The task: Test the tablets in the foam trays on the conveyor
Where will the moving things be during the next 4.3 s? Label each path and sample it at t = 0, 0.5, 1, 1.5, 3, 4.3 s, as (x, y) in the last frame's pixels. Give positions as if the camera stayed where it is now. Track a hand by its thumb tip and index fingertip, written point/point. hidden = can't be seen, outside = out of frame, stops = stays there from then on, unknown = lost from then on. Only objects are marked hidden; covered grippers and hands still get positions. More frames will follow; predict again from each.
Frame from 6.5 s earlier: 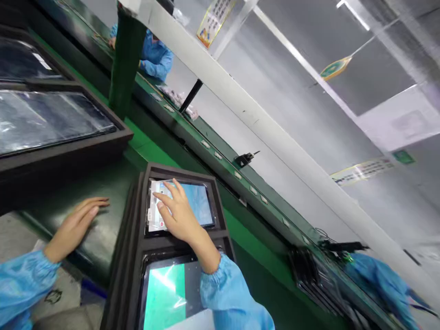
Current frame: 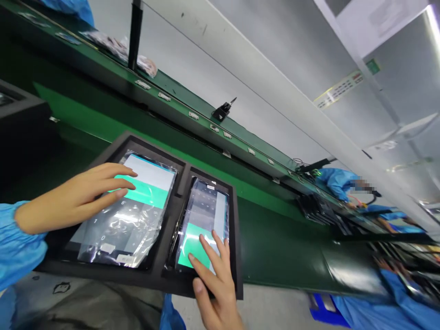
left hand: (121, 193)/(133, 190) (117, 192)/(132, 190) (116, 191)/(130, 190) (111, 202)/(130, 199) (93, 192)/(114, 189) (76, 221)/(101, 200)
right hand: (195, 273)/(185, 252) (153, 205)/(146, 194) (156, 201)/(146, 193) (163, 200)/(151, 197) (159, 201)/(151, 193) (230, 250)/(246, 230)

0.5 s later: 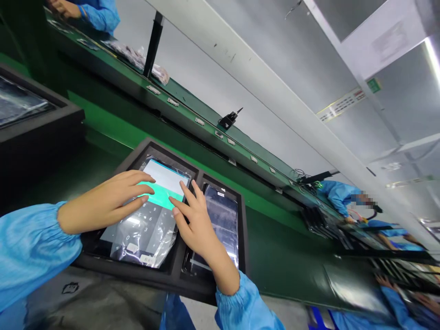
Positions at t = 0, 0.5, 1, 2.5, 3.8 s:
left hand: (145, 198)/(155, 196) (145, 197)/(154, 196) (139, 207)/(155, 204) (126, 197)/(141, 195) (111, 223)/(131, 204)
right hand: (173, 211)/(166, 200) (175, 208)/(165, 199) (182, 207)/(170, 203) (177, 208)/(169, 199) (240, 259)/(255, 240)

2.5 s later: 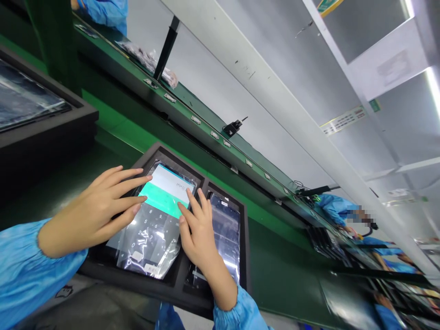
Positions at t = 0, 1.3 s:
left hand: (136, 206)/(149, 203) (119, 232)/(139, 213)
right hand: (183, 217)/(174, 207) (242, 273)/(256, 253)

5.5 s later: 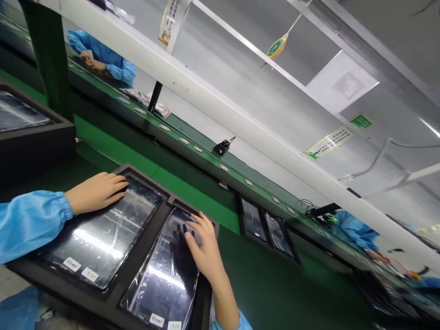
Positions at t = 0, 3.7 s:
black foam tray with two tablets: (137, 252) (128, 259)
left hand: (126, 191)/(129, 187) (90, 281)/(110, 272)
right hand: (187, 233)/(184, 225) (191, 208)/(184, 210)

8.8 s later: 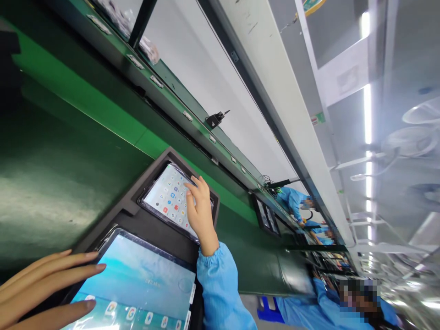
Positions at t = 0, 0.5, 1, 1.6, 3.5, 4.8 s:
right hand: (190, 193)/(183, 185) (201, 224)/(196, 209) (195, 324)/(188, 302) (188, 308)/(181, 290) (202, 188)/(205, 177) (211, 197)/(199, 194)

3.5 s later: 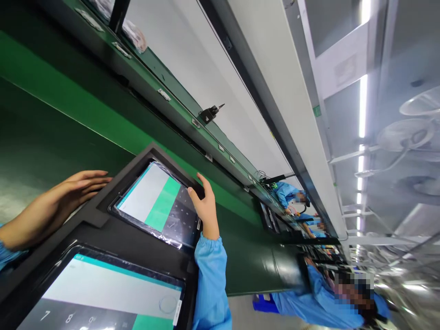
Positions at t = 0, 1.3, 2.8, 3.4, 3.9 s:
left hand: (89, 175)/(110, 174) (86, 171)/(103, 177) (84, 170)/(103, 177) stops
right hand: (190, 187)/(194, 174) (199, 196)/(186, 194) (184, 214)/(174, 206) (177, 194)/(167, 191) (179, 194)/(171, 188)

